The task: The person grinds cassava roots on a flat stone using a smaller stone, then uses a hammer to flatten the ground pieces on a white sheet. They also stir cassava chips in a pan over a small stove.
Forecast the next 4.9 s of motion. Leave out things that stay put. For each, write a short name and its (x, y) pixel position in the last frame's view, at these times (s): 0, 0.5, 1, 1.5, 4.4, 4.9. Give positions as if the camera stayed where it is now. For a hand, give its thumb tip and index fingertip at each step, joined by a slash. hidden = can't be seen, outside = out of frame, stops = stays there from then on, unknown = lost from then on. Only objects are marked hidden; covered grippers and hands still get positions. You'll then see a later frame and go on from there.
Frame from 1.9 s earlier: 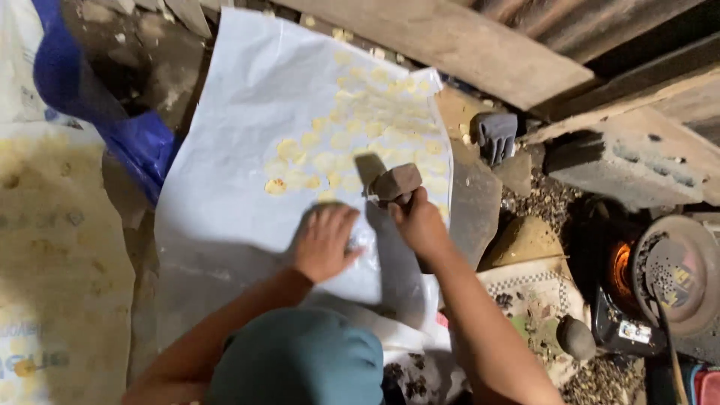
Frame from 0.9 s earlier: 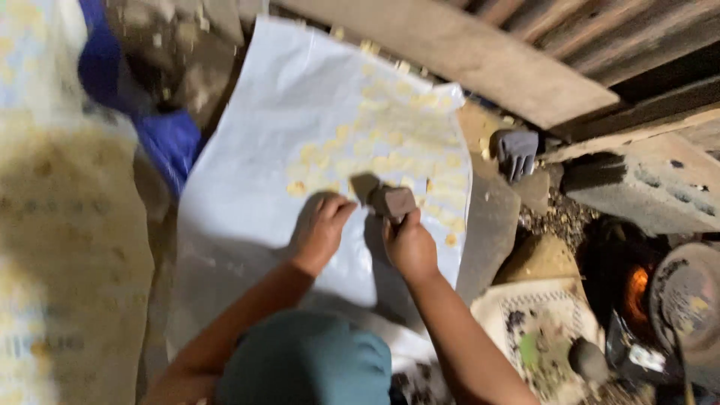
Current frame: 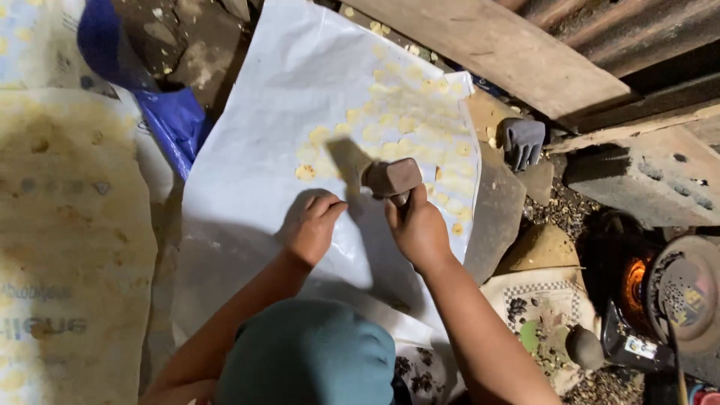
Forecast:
hammer with wooden handle: (399, 191) (411, 190) (348, 197) (449, 280) (502, 279) (502, 279)
dark perforated spatula with wooden handle: (673, 335) (673, 335) (673, 335) (673, 335) (682, 340) outside
left hand: (341, 216)/(349, 209) (331, 197)/(323, 167) (300, 197)/(308, 175) (391, 195)/(390, 154) unknown
right hand: (390, 208)/(411, 201) (382, 208)/(410, 204) (348, 220)/(369, 206) (433, 288)/(450, 295) (666, 371)/(659, 364) (670, 401)/(693, 388)

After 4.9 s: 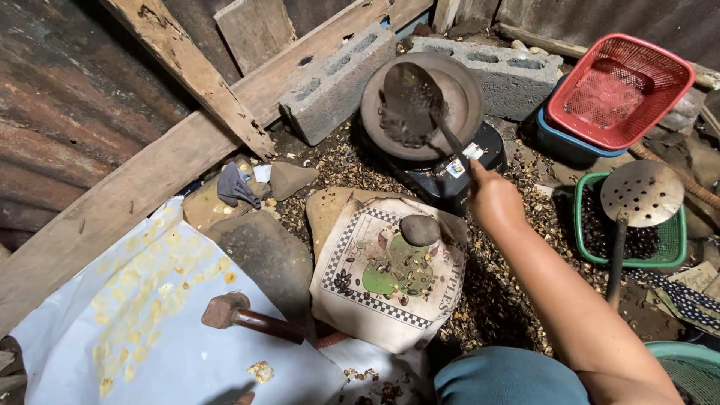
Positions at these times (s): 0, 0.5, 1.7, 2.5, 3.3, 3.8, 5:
small round grinding stone: (420, 230) (420, 230) (414, 229) (415, 251) (388, 269) (400, 264) (378, 271)
dark perforated spatula with wooden handle: (442, 126) (471, 118) (440, 147) stops
right hand: (472, 190)/(472, 162) (487, 167)/(491, 149) (419, 246)/(414, 220) (416, 264)/(417, 240) (390, 282)/(386, 256) (398, 281)/(402, 256) (378, 283)/(373, 262)

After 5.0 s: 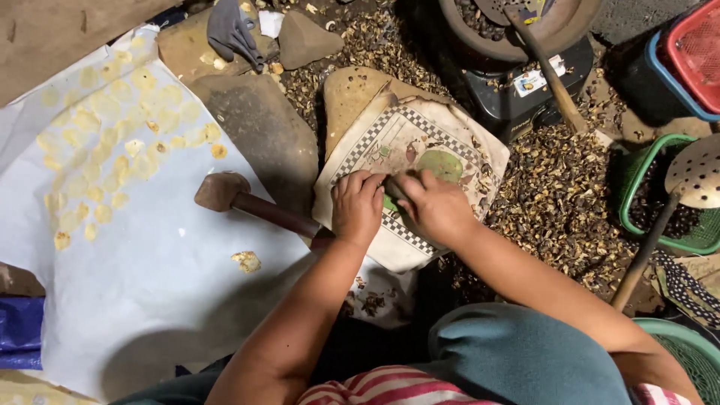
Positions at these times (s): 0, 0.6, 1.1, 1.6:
small round grinding stone: (398, 188) (412, 174) (409, 175) (398, 171)
right hand: (401, 203)/(400, 178) (413, 192)/(418, 161) (411, 192)/(411, 159) (400, 187)/(406, 159)

